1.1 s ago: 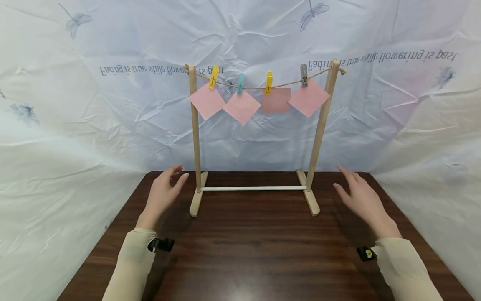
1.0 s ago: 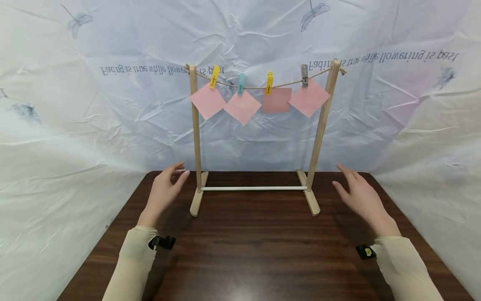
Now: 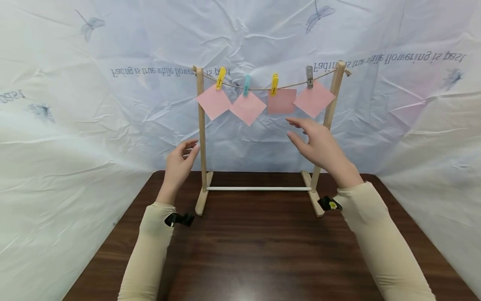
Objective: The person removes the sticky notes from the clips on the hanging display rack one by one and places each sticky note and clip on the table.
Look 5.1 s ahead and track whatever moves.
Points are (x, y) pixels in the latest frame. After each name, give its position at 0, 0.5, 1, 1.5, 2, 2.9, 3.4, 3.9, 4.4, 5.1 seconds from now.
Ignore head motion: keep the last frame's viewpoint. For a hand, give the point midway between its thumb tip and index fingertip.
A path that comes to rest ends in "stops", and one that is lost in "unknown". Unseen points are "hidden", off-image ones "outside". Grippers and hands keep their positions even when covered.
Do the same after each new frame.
left hand: (199, 143) (205, 131) (207, 122) (211, 115) (217, 117) (217, 121) (216, 120) stops
right hand: (289, 126) (259, 90) (237, 71) (224, 66) (220, 71) (217, 71) (217, 71) (218, 64) (221, 56) (224, 59)

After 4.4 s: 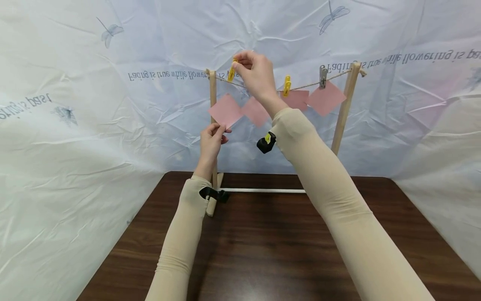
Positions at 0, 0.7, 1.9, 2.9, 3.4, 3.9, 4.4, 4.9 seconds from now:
pink sticky note: (226, 111) (227, 112) (202, 123) (183, 148) (185, 162) (186, 177) (186, 190) (191, 195)
yellow clothespin: (232, 72) (237, 72) (316, 88) (372, 136) (369, 159) (369, 181) (374, 196) (362, 200)
left hand: (227, 124) (225, 124) (195, 133) (172, 155) (175, 169) (174, 182) (175, 195) (180, 199)
right hand: (234, 59) (237, 62) (316, 76) (373, 126) (373, 150) (373, 173) (380, 189) (366, 193)

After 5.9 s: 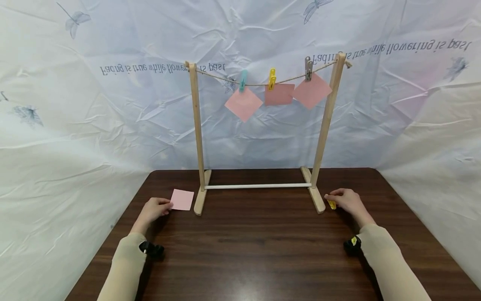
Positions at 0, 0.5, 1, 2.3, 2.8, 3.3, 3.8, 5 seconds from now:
left hand: (170, 206) (172, 205) (172, 205) (170, 207) (170, 205) (171, 197) (180, 177) (222, 135)
right hand: (333, 197) (330, 197) (332, 195) (337, 197) (338, 197) (339, 188) (336, 159) (301, 114)

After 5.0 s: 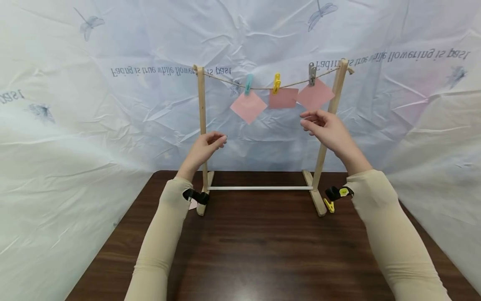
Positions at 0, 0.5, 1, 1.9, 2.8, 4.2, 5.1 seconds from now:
left hand: (227, 137) (238, 122) (244, 117) (244, 121) (244, 123) (238, 115) (235, 116)
right hand: (304, 117) (296, 104) (283, 101) (258, 76) (249, 74) (249, 78) (253, 67)

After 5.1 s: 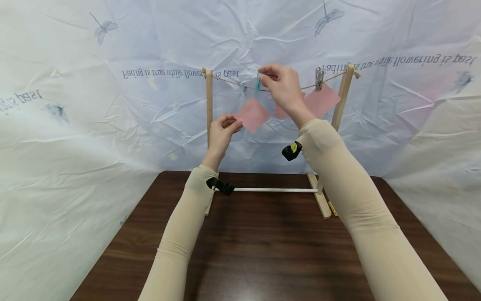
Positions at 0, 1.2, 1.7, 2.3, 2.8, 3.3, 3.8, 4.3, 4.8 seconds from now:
pink sticky note: (253, 115) (211, 126) (174, 130) (161, 146) (161, 162) (162, 179) (166, 189) (167, 196) (165, 198)
light blue clothespin: (259, 80) (280, 92) (318, 91) (363, 104) (368, 137) (367, 169) (357, 188) (351, 203) (346, 209)
left hand: (242, 118) (199, 125) (160, 126) (149, 141) (147, 159) (151, 177) (156, 187) (157, 193) (154, 196)
right hand: (260, 71) (279, 81) (320, 79) (367, 92) (373, 128) (370, 160) (362, 182) (355, 199) (351, 205)

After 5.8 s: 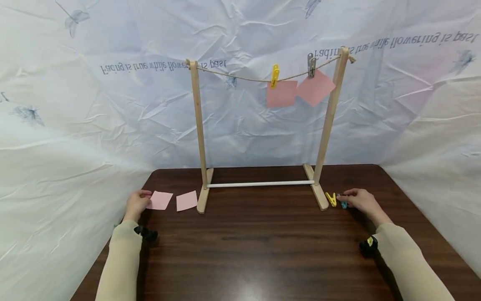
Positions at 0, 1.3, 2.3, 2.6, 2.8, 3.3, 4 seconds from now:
left hand: (147, 199) (146, 200) (182, 169) (197, 162) (204, 158) (222, 141) (245, 130)
right hand: (346, 197) (352, 194) (357, 160) (349, 146) (346, 137) (335, 114) (324, 97)

